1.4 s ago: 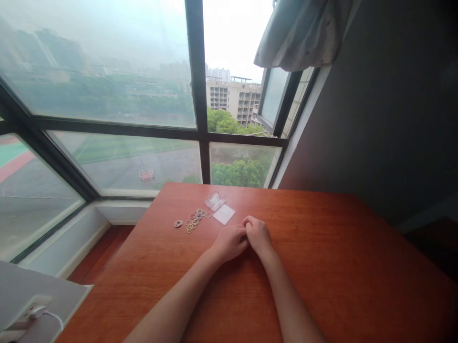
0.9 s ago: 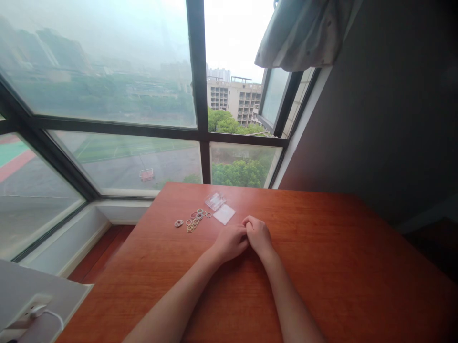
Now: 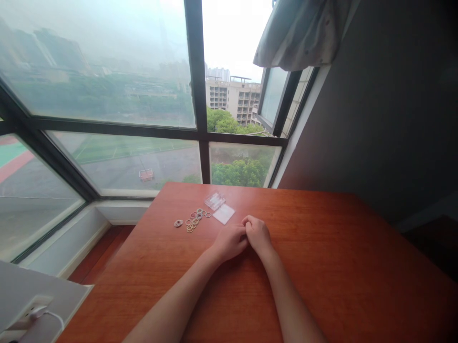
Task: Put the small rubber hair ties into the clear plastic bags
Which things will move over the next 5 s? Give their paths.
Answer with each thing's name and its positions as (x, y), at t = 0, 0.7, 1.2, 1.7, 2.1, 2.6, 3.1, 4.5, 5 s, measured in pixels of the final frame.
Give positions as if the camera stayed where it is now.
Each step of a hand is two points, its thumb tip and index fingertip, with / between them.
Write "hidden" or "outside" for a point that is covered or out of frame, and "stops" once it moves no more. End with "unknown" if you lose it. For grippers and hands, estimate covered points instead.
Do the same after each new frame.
clear plastic lid with white label: (224, 213) (224, 213) (224, 213) (224, 213) (224, 213) (224, 213) (224, 213) (244, 213) (244, 214)
bunch of small rubber hair ties: (195, 220) (195, 220) (195, 220) (195, 220) (195, 220) (195, 220) hidden (244, 238) (242, 244)
left hand: (246, 239)/(248, 242) (246, 239)/(248, 243) (247, 239)/(251, 241) (246, 239)/(250, 242) (246, 239)/(250, 242) (246, 240)/(249, 243) (218, 226)/(220, 229) (249, 240)/(258, 237) (238, 252)/(241, 243)
right hand: (249, 224)/(243, 226) (249, 224)/(242, 226) (248, 224)/(242, 226) (248, 224)/(242, 226) (248, 224)/(242, 227) (248, 224)/(241, 226) (245, 225)/(240, 229) (260, 219)/(255, 219) (260, 220)/(255, 217)

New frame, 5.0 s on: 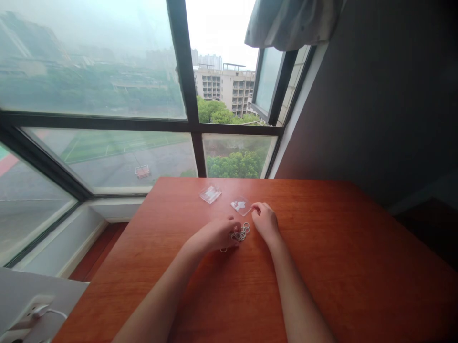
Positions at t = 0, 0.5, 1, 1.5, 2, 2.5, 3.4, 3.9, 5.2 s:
clear plastic box: (210, 194) (213, 194) (215, 200) (229, 212) stops
bunch of small rubber hair ties: (238, 235) (234, 239) (234, 239) (234, 239) (234, 240) (234, 238) (229, 241) stops
yellow rubber hair tie: hidden (220, 244) (220, 244) (220, 244) (220, 244) (220, 240) (220, 233) (222, 233) (223, 225)
left hand: (235, 244)/(238, 235) (218, 209)/(222, 201) (216, 211)/(219, 207) (232, 223)/(235, 223) (222, 233)/(221, 232) (226, 230)/(226, 233) (215, 234)/(216, 236) (219, 235)/(220, 236) (220, 229)/(222, 232)
right hand: (257, 211)/(251, 208) (256, 211)/(250, 208) (253, 214)/(248, 211) (248, 221)/(243, 222) (250, 227)/(246, 229) (245, 233)/(240, 231) (245, 231)/(242, 231) (243, 232)/(240, 231) (240, 227)/(237, 228)

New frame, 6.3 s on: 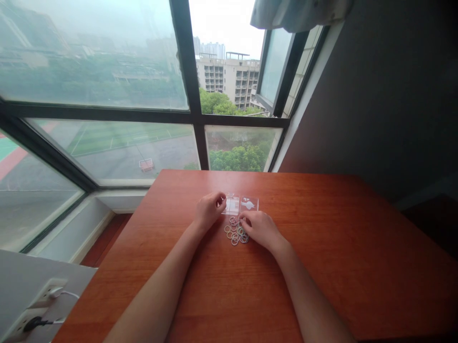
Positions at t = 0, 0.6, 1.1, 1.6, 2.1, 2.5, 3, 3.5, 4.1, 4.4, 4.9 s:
yellow rubber hair tie: hidden hidden hidden hidden hidden (232, 232) (236, 218) (241, 207) (227, 200) (228, 203) hidden
left hand: (224, 201)/(225, 202) (224, 201)/(224, 203) (224, 204)/(225, 205) (224, 204)/(225, 205) (224, 204)/(225, 205) (224, 204)/(226, 205) (223, 199)/(225, 196) (240, 209)/(241, 211) (221, 199)/(223, 200) stops
right hand: (243, 221)/(240, 222) (242, 220)/(239, 221) (233, 232)/(229, 233) (232, 231)/(230, 234) (235, 230)/(231, 231) (233, 229)/(234, 233) (237, 218)/(237, 220) (245, 208)/(245, 210) (244, 208)/(245, 208) (239, 211)/(239, 213) (232, 235)/(230, 236)

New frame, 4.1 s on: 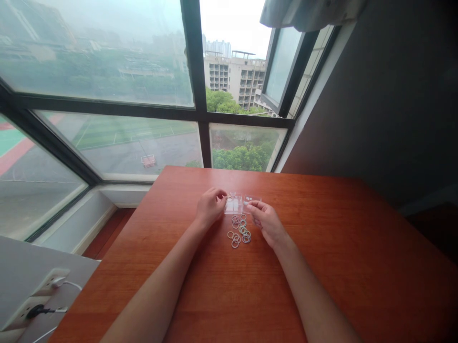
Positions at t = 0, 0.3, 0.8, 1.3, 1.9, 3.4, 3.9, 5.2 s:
yellow rubber hair tie: (230, 234) (230, 234) (232, 235) (243, 214) (245, 209) hidden hidden hidden
yellow rubber hair tie: hidden hidden hidden hidden hidden (243, 228) (241, 229) (245, 210)
left hand: (224, 198)/(226, 198) (224, 198)/(226, 198) (224, 197)/(227, 198) (235, 200)/(236, 200) (245, 212)/(246, 214) (227, 199)/(229, 198) (226, 199)/(229, 199) (241, 207)/(244, 207)
right hand: (248, 206)/(248, 207) (242, 210)/(242, 212) (234, 234)/(232, 234) (245, 214)/(244, 215) (248, 210)/(248, 213) (246, 230)/(244, 233) (246, 233)/(245, 236) (249, 212)/(247, 213)

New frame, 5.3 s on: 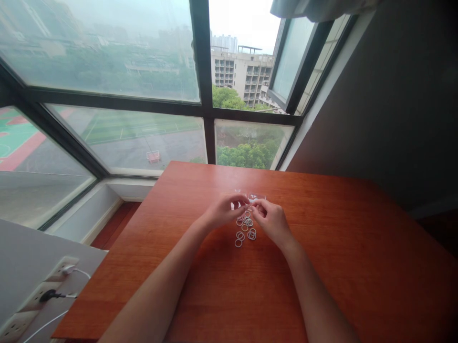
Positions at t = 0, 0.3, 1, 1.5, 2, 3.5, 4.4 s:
yellow rubber hair tie: (250, 206) (249, 205) (233, 195) hidden hidden hidden hidden
yellow rubber hair tie: (245, 228) (245, 228) (245, 228) (244, 227) (247, 216) (233, 196) hidden
left hand: (249, 208)/(250, 208) (248, 210)/(249, 211) (229, 193)/(230, 192) (229, 194)/(231, 193) (235, 198)/(240, 197) (229, 195)/(231, 194) (229, 195)/(232, 194)
right hand: (253, 209)/(252, 210) (252, 209)/(250, 210) (248, 216)/(245, 217) (247, 230)/(244, 233) (249, 215)/(247, 216) (249, 214)/(248, 213) (245, 217)/(245, 217)

